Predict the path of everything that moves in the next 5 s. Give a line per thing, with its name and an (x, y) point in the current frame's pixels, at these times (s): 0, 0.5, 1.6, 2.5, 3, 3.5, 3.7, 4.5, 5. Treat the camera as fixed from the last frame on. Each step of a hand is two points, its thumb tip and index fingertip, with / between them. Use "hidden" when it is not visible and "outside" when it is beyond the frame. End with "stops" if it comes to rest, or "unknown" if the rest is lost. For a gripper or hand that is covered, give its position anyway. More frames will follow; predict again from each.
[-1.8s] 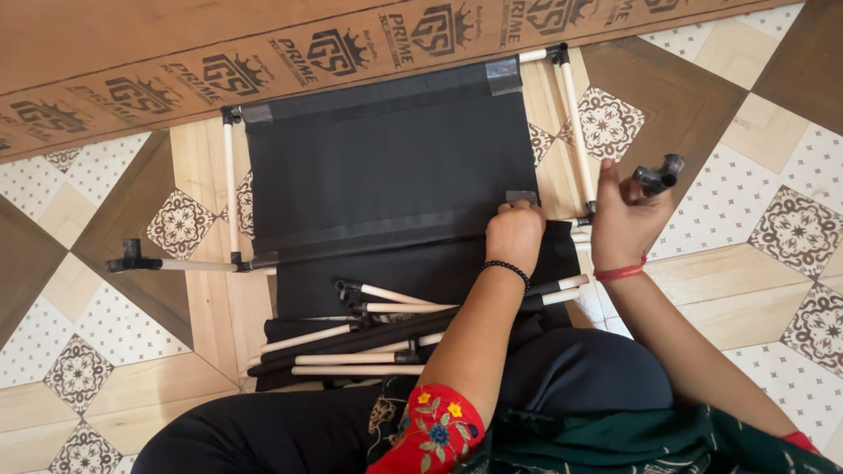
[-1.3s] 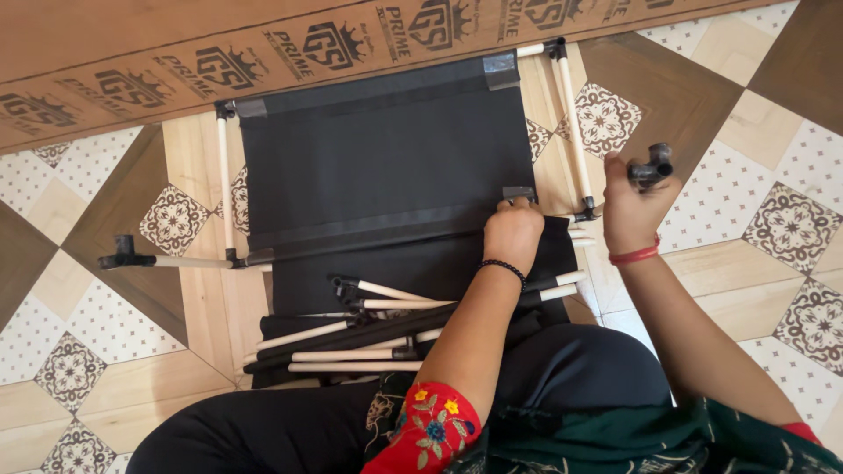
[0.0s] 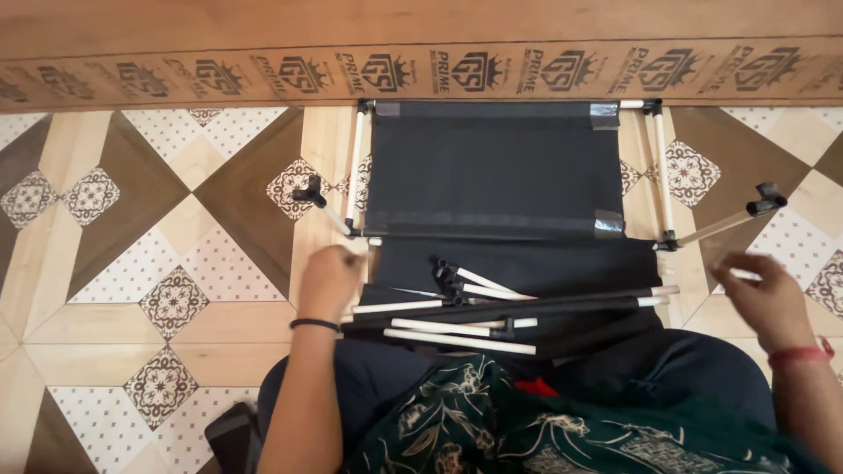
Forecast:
left hand: (371, 254)/(353, 267) (332, 207)/(329, 200) (331, 210)/(332, 208) (327, 219)/(327, 209) (327, 220)/(334, 215) (334, 220)/(334, 217) stops
right hand: (712, 272)/(732, 261) (699, 212)/(697, 205) (746, 180)/(731, 196) (566, 267)/(583, 258) (315, 225)/(314, 193) (298, 200)/(331, 200) (297, 203)/(333, 206) (315, 211)/(337, 202) (388, 236)/(410, 225)

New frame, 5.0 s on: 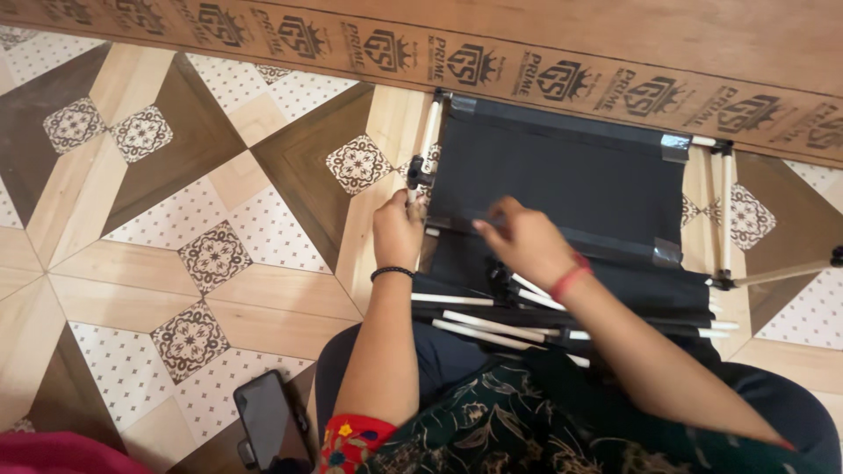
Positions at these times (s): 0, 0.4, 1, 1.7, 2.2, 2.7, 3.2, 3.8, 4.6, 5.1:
white rod with black connector: (527, 284) (527, 284) (539, 285) (599, 227) (583, 235) (543, 209) (475, 59) (455, 43) (446, 35) (448, 31)
left hand: (417, 199)/(415, 194) (409, 221)/(397, 206) (433, 250)/(415, 255) (433, 249)/(416, 252) (437, 250)/(425, 248) (467, 224)/(465, 216) stops
right hand: (479, 227)/(498, 219) (616, 285)/(625, 280) (556, 295)/(557, 290) (607, 224)/(584, 230) (578, 231)/(562, 242) (534, 204)/(527, 223) (464, 71)/(469, 65) (455, 59)/(457, 58) (447, 59)/(445, 57) (443, 61)/(449, 59)

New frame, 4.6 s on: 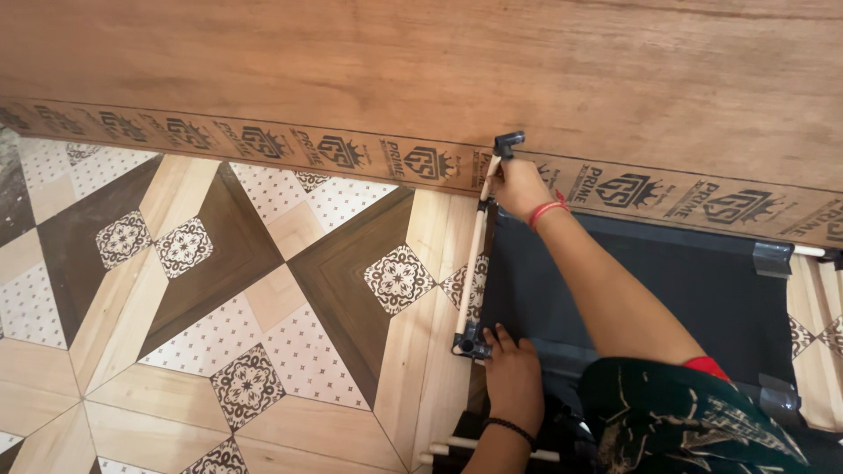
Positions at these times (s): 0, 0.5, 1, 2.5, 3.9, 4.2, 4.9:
black fabric shelf with white tube frame: (641, 303) (641, 303) (641, 303) (641, 303) (634, 325) (620, 319) (634, 360)
white rod with black connector: (468, 345) (468, 345) (468, 345) (468, 345) (470, 374) (467, 382) (465, 406)
white rod with black connector: (495, 166) (502, 166) (496, 165) (546, 270) stops
white rod with black connector: hidden hidden hidden (639, 462) outside outside outside
left hand: (520, 364)/(516, 352) (522, 361)/(518, 350) (522, 360)/(517, 351) outside (469, 378)/(465, 362) (468, 383)/(465, 374) (479, 383)/(480, 403)
right hand: (493, 177)/(491, 173) (490, 181)/(496, 177) (483, 175)/(497, 173) outside/(642, 451) (607, 450)/(612, 439) (610, 415)/(600, 390) (558, 339)/(552, 327)

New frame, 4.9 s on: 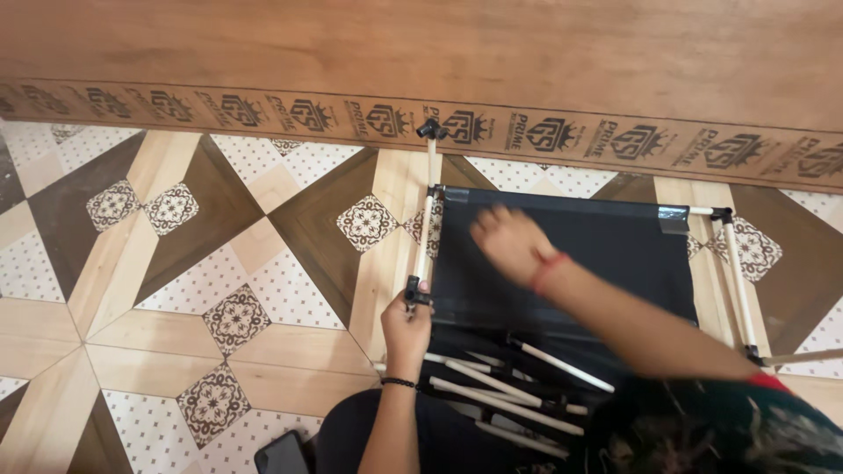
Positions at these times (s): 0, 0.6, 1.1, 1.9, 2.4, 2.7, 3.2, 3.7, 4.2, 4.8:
left hand: (427, 283)/(430, 303) (521, 339)/(511, 289) (507, 326)/(501, 325) (513, 339)/(498, 301) (512, 358)/(509, 302) (506, 349)/(496, 323) (513, 337)/(499, 299) (512, 336)/(498, 302) (511, 331)/(508, 296) (510, 362)/(506, 296)
right hand: (491, 242)/(486, 233) (428, 166)/(446, 134) (406, 146)/(418, 159) (430, 130)/(427, 151) (403, 152)/(414, 160) (409, 130)/(422, 152) (424, 118)/(425, 146) (424, 119)/(421, 138) (402, 142)/(419, 132) (415, 138)/(430, 136)

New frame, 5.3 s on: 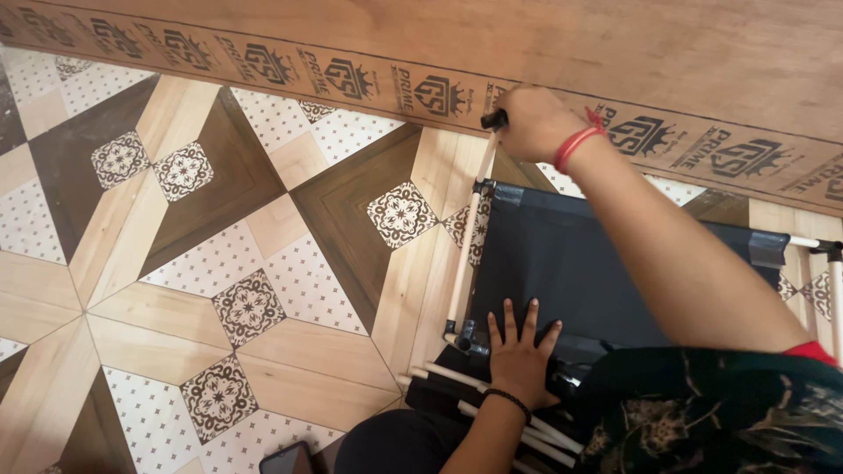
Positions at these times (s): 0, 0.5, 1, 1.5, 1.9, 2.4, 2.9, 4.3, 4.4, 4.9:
white rod with black connector: (491, 147) (493, 147) (493, 147) (493, 145) (495, 143) (508, 135) stops
white rod with black connector: hidden hidden hidden hidden hidden hidden (642, 417) (819, 383) outside outside
left hand: (559, 405)/(559, 324) (558, 405)/(560, 324) (559, 407)/(560, 324) (559, 406)/(561, 324) (557, 402)/(559, 321) (570, 402)/(554, 313) (534, 382)/(526, 354) (600, 410)/(597, 392) (616, 418)/(612, 398) (663, 422)/(658, 384)
right hand: (512, 132)/(509, 121) (520, 123)/(504, 111) (519, 125)/(501, 110) (517, 122)/(502, 106) (512, 130)/(507, 87) (580, 371)/(580, 337) outside/(636, 464) (772, 397)/(766, 369) (794, 394)/(794, 369) outside

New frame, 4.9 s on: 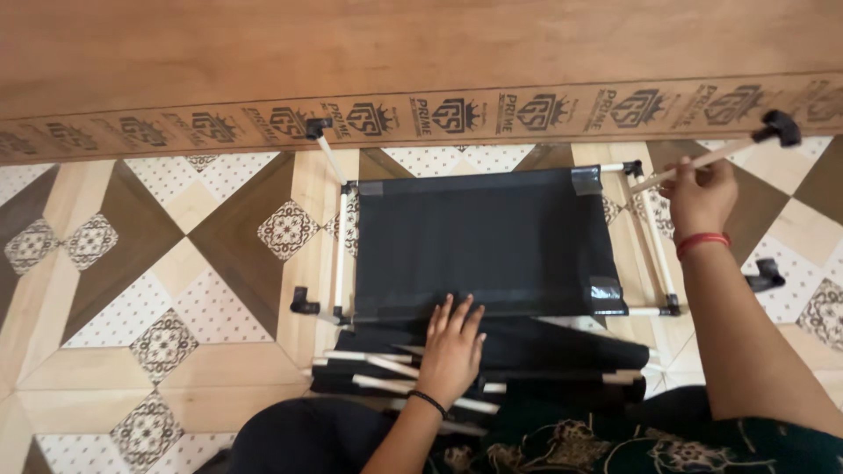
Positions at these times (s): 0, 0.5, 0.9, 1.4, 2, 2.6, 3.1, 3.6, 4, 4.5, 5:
white rod with black connector: (707, 158) (688, 134) (680, 135) (678, 125) (660, 110) (661, 118) (664, 118) (661, 120) (669, 124) (672, 123) (663, 123)
left hand: (483, 335)/(479, 308) (511, 328)/(501, 299) (514, 330)/(502, 297) (514, 331)/(503, 297) (513, 328)/(502, 295) (512, 328)/(502, 295) (513, 329)/(503, 293) (514, 332)/(503, 295) stops
right hand: (682, 161)/(685, 160) (675, 144)/(682, 133) (675, 149)/(681, 133) (664, 143)/(668, 131) (653, 130)/(655, 122) (644, 134)/(660, 125) (646, 138)/(665, 125) (654, 99)/(663, 104) (695, 77)/(690, 95) (710, 87)/(690, 98) (672, 80)/(671, 107)

